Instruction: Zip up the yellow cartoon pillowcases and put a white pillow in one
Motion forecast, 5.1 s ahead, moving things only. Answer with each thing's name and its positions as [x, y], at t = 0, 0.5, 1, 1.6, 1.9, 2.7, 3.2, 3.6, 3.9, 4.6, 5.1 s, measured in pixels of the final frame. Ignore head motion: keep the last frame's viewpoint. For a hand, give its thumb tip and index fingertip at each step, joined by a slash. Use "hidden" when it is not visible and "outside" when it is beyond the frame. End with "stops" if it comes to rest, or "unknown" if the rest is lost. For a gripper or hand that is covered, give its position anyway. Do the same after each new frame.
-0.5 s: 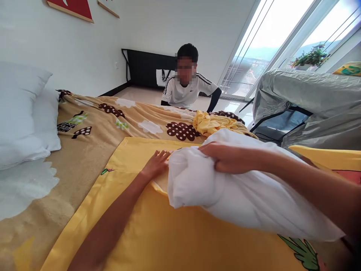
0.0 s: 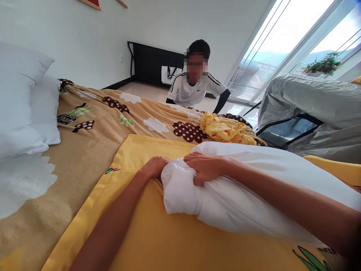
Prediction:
white pillow: [262, 192] [267, 193] [261, 190] [270, 192] [284, 197] [327, 227] [303, 190] [335, 221] [314, 212] [328, 231] [305, 232]
yellow cartoon pillowcase: [180, 226] [179, 224] [176, 223] [181, 233] outside outside hidden hidden hidden hidden outside
left hand: [169, 168]/[169, 170] [167, 164]/[175, 164] [173, 159]/[179, 162] [168, 168]/[176, 156] [176, 211]/[173, 217] [179, 228]/[190, 210] [183, 217]/[177, 222] [185, 230]/[184, 236] [195, 243]/[191, 249] [199, 213]/[197, 217] [179, 173]/[172, 176]
right hand: [195, 183]/[189, 177] [205, 171]/[203, 169] [186, 175]/[181, 171] [185, 170]/[184, 168] [183, 174]/[180, 164] [201, 240]/[188, 216] [187, 199]/[178, 198] [228, 244]/[206, 222] [233, 213]/[210, 208] [217, 180]/[200, 165] [202, 172]/[194, 161]

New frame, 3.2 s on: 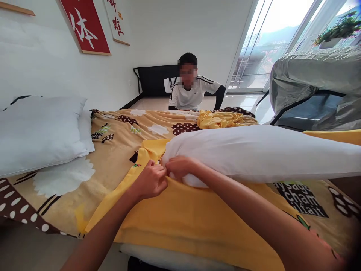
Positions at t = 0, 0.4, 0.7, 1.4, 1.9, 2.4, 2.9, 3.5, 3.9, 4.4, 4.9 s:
white pillow: [257, 154] [258, 166] [255, 166] [261, 176] [259, 185] [265, 185] [255, 181] [266, 187] [272, 185] [266, 177] [261, 180]
yellow cartoon pillowcase: [186, 211] [184, 219] [189, 218] [184, 212] [172, 214] [169, 214] [166, 214] [165, 212] [171, 214] [169, 212] [176, 206]
left hand: [166, 180]/[163, 183] [169, 189]/[168, 192] [174, 194]/[170, 196] [181, 181]/[179, 183] [169, 158]/[165, 161] [178, 150]/[172, 151] [175, 164]/[171, 165] [176, 139]/[178, 137] [194, 132]/[195, 129] [193, 135]/[191, 136] [184, 163]/[188, 159]
right hand: [174, 174]/[170, 175] [195, 193]/[178, 179] [204, 177]/[187, 175] [187, 154]/[177, 148] [183, 153]/[180, 148] [179, 161]/[181, 159] [189, 145]/[186, 139] [195, 156]/[195, 154] [196, 150]/[195, 153] [199, 139]/[198, 141] [208, 162]/[200, 158]

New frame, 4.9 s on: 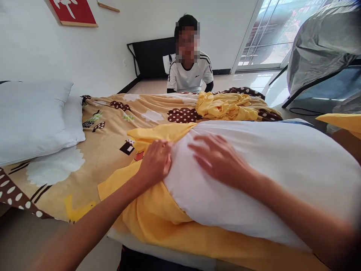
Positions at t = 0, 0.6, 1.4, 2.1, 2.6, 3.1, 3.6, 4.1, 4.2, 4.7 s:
white pillow: [257, 177] [260, 166] [254, 175] [243, 172] [230, 175] [233, 176] [233, 176] [233, 176] [233, 176] [224, 170]
yellow cartoon pillowcase: [155, 203] [157, 184] [163, 192] [153, 187] [154, 196] [162, 197] [155, 197] [153, 195] [152, 199] [158, 197]
left hand: [168, 156]/[174, 150] [208, 213]/[206, 207] [183, 247]/[183, 230] [212, 240]/[210, 236] [116, 183]/[114, 172] [135, 187]/[133, 190] [119, 177]/[121, 170] [107, 176]/[113, 171] [99, 180]/[105, 177] [86, 226]/[91, 228]
right hand: [195, 155]/[188, 149] [194, 160]/[180, 162] [200, 200]/[184, 193] [181, 180]/[183, 185] [172, 207]/[161, 200] [198, 208]/[202, 210] [183, 206]/[182, 206] [182, 164]/[185, 161] [167, 165]/[164, 157] [125, 186]/[129, 186]

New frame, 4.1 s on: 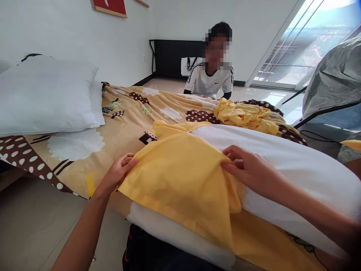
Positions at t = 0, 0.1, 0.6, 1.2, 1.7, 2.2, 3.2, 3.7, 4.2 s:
white pillow: [271, 181] [271, 181] [257, 174] [251, 170] [251, 169] [256, 170] [254, 170] [248, 165] [245, 164]
yellow cartoon pillowcase: [186, 184] [185, 188] [182, 189] [183, 187] [187, 178] [186, 175] [185, 173] [186, 186] [180, 187]
left hand: [139, 159]/[139, 157] [130, 162]/[131, 161] [116, 203]/[117, 206] [161, 197]/[165, 206] [142, 183]/[145, 173] [139, 169]/[141, 164] [138, 169]/[145, 162] unknown
right hand: [222, 160]/[222, 158] [209, 158]/[204, 150] [151, 173]/[153, 174] [147, 166]/[147, 167] [154, 189]/[158, 192] [160, 184]/[158, 189] [172, 197]/[173, 200] [145, 165]/[145, 165] [142, 145]/[144, 148]

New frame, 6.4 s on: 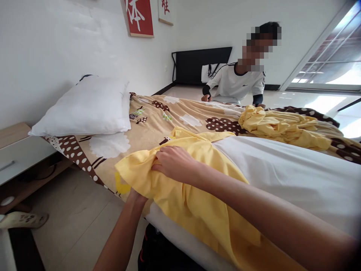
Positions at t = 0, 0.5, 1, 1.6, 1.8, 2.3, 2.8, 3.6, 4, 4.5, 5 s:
white pillow: [285, 184] [279, 185] [271, 183] [278, 178] [279, 174] [272, 167] [272, 167] [277, 185] [294, 193] [303, 202] [299, 183]
yellow cartoon pillowcase: [200, 196] [196, 195] [194, 194] [199, 187] [195, 188] [193, 183] [189, 181] [190, 176] [196, 177] [191, 170] [211, 182]
right hand: [151, 168]/[160, 166] [156, 165]/[163, 168] [153, 171]/[157, 175] [183, 152]/[182, 154] [186, 134]/[184, 137] [174, 140]/[167, 136] [166, 132]/[167, 135] [192, 207]/[182, 191] [239, 195]/[242, 171] [209, 199]/[200, 188] [268, 212]/[249, 197]

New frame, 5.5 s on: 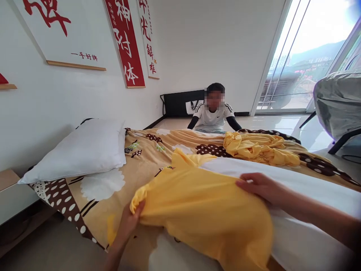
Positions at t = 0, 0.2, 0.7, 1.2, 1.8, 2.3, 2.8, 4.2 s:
white pillow: [279, 203] [279, 203] [279, 203] [279, 203] [276, 210] [258, 204] [239, 197] [296, 212]
yellow cartoon pillowcase: [209, 207] [202, 211] [196, 209] [198, 211] [201, 217] [170, 185] [156, 192] [172, 178]
left hand: [144, 198]/[143, 196] [143, 220]/[143, 216] [140, 218]/[140, 218] [148, 188]/[147, 183] [176, 186]/[175, 181] [153, 168]/[153, 171] [137, 177]/[138, 175] [264, 168]/[261, 170]
right hand: [228, 184]/[234, 189] [228, 196]/[231, 198] [203, 174]/[209, 179] [219, 191]/[232, 191] [241, 167]/[246, 172] unknown

